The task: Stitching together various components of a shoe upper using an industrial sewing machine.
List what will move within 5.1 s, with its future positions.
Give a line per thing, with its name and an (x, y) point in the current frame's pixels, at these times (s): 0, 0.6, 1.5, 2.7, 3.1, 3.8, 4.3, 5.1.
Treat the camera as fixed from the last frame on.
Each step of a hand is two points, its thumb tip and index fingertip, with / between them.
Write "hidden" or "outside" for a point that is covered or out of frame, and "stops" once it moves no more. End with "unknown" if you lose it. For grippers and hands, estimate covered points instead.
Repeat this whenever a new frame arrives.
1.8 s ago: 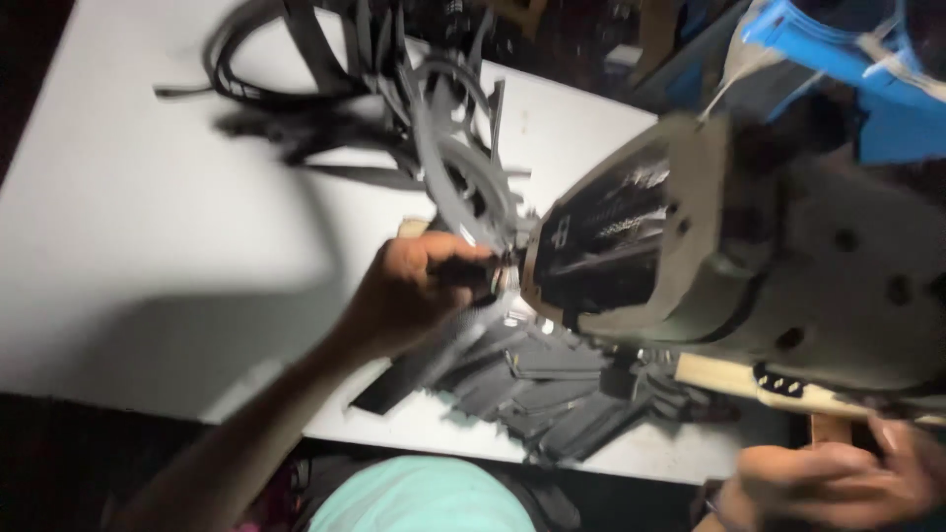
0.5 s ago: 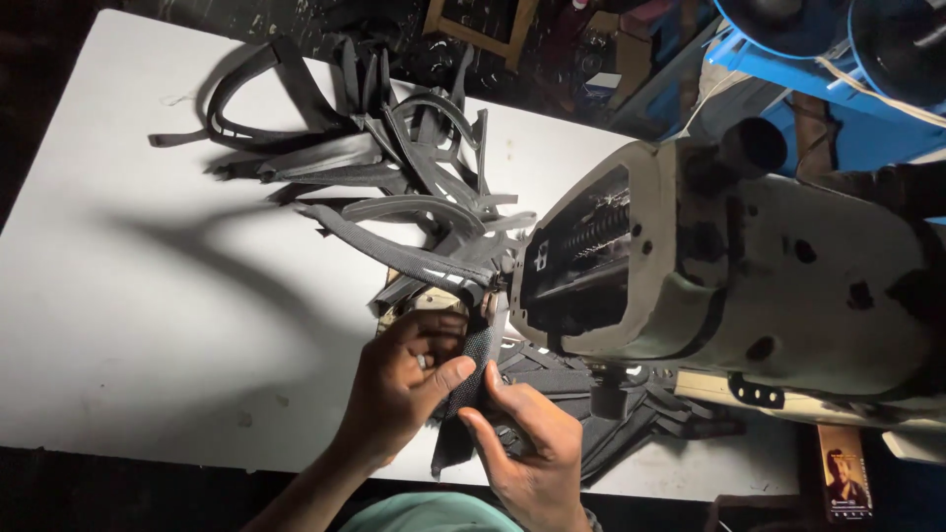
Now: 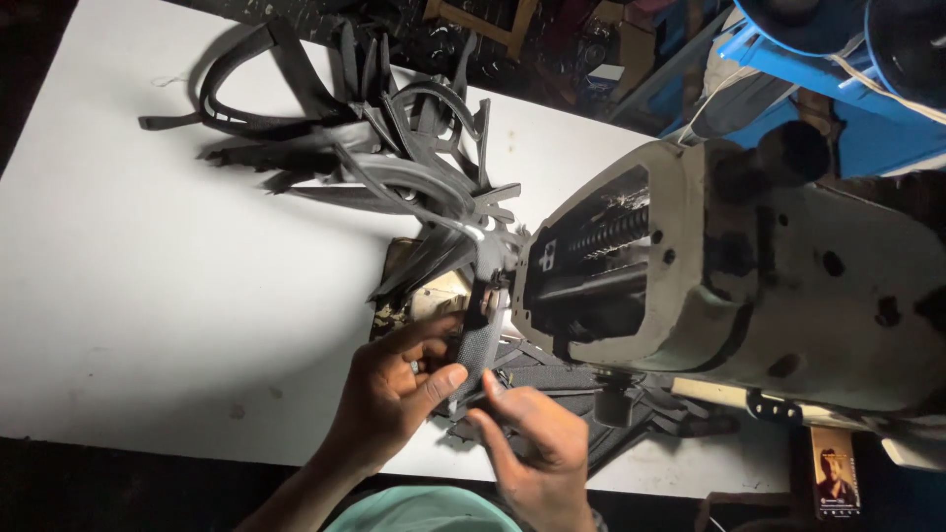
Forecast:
black V-shaped shoe upper strap: (470, 233) (449, 189) stops
black V-shaped shoe upper strap: hidden hidden (466, 396) (473, 262) (474, 286) (448, 317) (461, 290) (474, 264)
left hand: (458, 376)/(460, 319) (459, 308)/(469, 285) (466, 327)/(472, 309) (478, 300)/(478, 291) (474, 324)/(476, 299) (469, 294)/(480, 287) (463, 314)/(486, 290) (459, 387)/(457, 335)
right hand: (478, 411)/(490, 375) (635, 348)/(645, 334) (464, 408)/(491, 351) (542, 360)/(509, 309) (554, 377)/(532, 328) (811, 442)/(876, 450) (738, 438)/(757, 425) (467, 422)/(483, 390)

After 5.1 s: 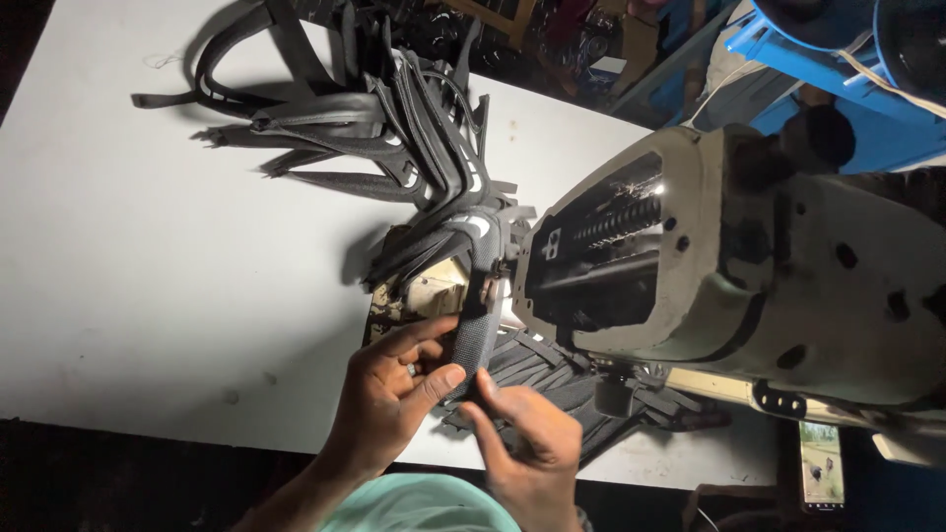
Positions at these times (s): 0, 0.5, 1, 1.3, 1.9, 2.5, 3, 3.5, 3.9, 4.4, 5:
black V-shaped shoe upper strap: (479, 244) (465, 211) (445, 227) stops
black V-shaped shoe upper strap: hidden hidden (529, 374) (468, 412) (461, 383) (477, 325) (485, 263) (474, 268) (473, 286) (465, 259) (467, 263)
left hand: (457, 373)/(456, 321) (468, 294)/(471, 245) (489, 378)/(473, 361) (465, 343)/(464, 322) (461, 339)/(463, 315) (458, 335)/(459, 324) (482, 278)/(477, 273) (469, 306)/(475, 286) (473, 314)/(472, 293) (461, 295)/(474, 280) (468, 310)/(478, 282)
right hand: (464, 407)/(481, 376) (585, 353)/(601, 348) (534, 387)/(563, 370) (471, 420)/(492, 365) (442, 423)/(478, 356) (472, 373)/(480, 346) (503, 339)/(505, 303) (547, 356)/(515, 298) (555, 351)/(558, 356) (800, 437)/(868, 449) (598, 388)/(618, 372)

